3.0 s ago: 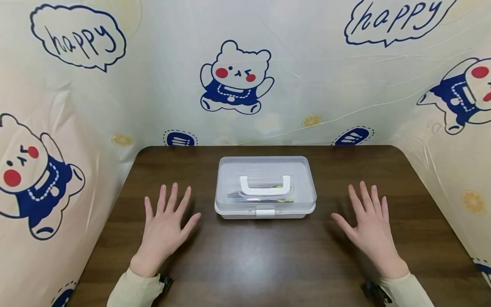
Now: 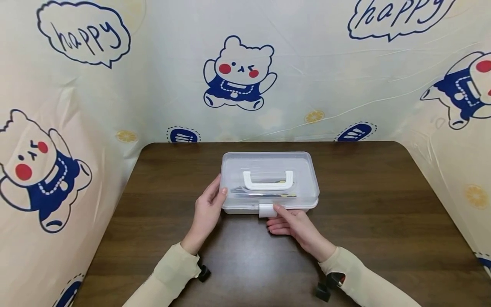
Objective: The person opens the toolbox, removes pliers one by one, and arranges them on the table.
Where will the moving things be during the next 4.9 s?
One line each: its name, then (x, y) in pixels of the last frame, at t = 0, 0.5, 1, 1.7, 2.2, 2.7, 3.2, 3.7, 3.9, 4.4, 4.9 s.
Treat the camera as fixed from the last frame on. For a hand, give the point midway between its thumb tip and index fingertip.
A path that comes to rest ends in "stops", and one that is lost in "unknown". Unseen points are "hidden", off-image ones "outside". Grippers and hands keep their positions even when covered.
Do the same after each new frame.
right hand: (265, 213) (265, 216) (265, 220) (270, 233) (265, 227) (269, 225) (298, 222) (311, 203) (308, 200) (307, 199) (312, 197)

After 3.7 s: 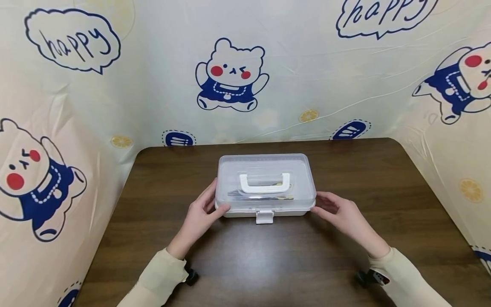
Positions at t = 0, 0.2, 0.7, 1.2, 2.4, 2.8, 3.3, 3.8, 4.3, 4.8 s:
left hand: (216, 193) (215, 195) (213, 197) (212, 197) (207, 179) (208, 168) (209, 157) (207, 149) (210, 149) (213, 153)
right hand: (306, 202) (304, 199) (303, 198) (307, 196) (314, 177) (314, 166) (313, 154) (312, 148) (307, 149) (301, 153)

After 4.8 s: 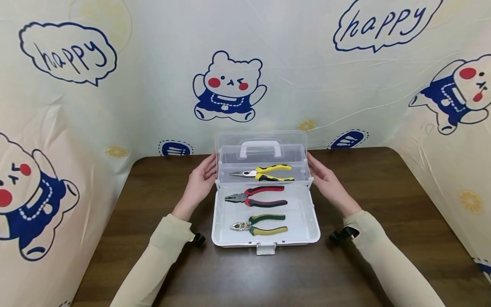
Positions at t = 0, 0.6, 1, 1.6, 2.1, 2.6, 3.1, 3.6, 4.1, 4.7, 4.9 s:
yellow and black needle-nose pliers: (261, 173) (261, 173) (261, 173) (261, 173) (261, 173) (261, 173) (261, 173) (261, 173) (265, 168) (271, 166) (273, 164)
left hand: (210, 163) (212, 166) (213, 170) (212, 173) (210, 189) (210, 207) (211, 218) stops
right hand: (300, 163) (296, 164) (296, 170) (296, 171) (308, 172) (310, 178) (300, 169) (269, 158) (255, 161) stops

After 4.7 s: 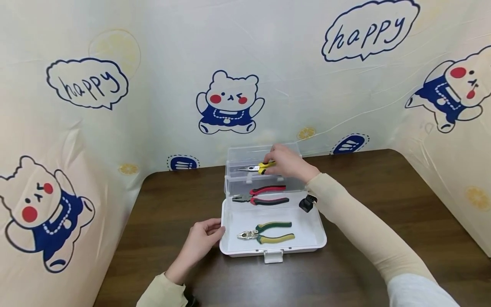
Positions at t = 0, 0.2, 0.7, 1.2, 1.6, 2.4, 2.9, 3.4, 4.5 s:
yellow and black needle-nose pliers: (265, 168) (265, 166) (266, 161) (280, 160) (307, 166) (355, 179) (375, 186) (385, 191) (382, 191)
right hand: (258, 170) (258, 168) (260, 164) (275, 163) (303, 168) (352, 182) (372, 187) (383, 192) (386, 193)

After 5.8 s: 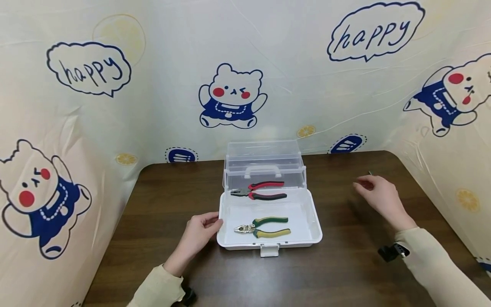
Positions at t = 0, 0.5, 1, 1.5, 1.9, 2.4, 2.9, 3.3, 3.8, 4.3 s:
red and black combination pliers: (258, 191) (258, 191) (258, 191) (258, 191) (258, 191) (258, 192) (257, 192) (259, 192) (261, 192) (269, 188)
right hand: (349, 183) (320, 182) (296, 183) (269, 190) (260, 190) (257, 194) (255, 194) (256, 193) (258, 192) (267, 189)

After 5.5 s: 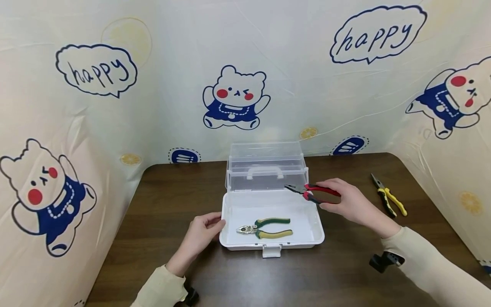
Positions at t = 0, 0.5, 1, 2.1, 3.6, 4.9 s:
red and black combination pliers: (312, 193) (338, 193) (350, 192) (355, 189) (356, 192) (359, 192)
right hand: (312, 196) (336, 197) (346, 197) (351, 193) (350, 191) (299, 200)

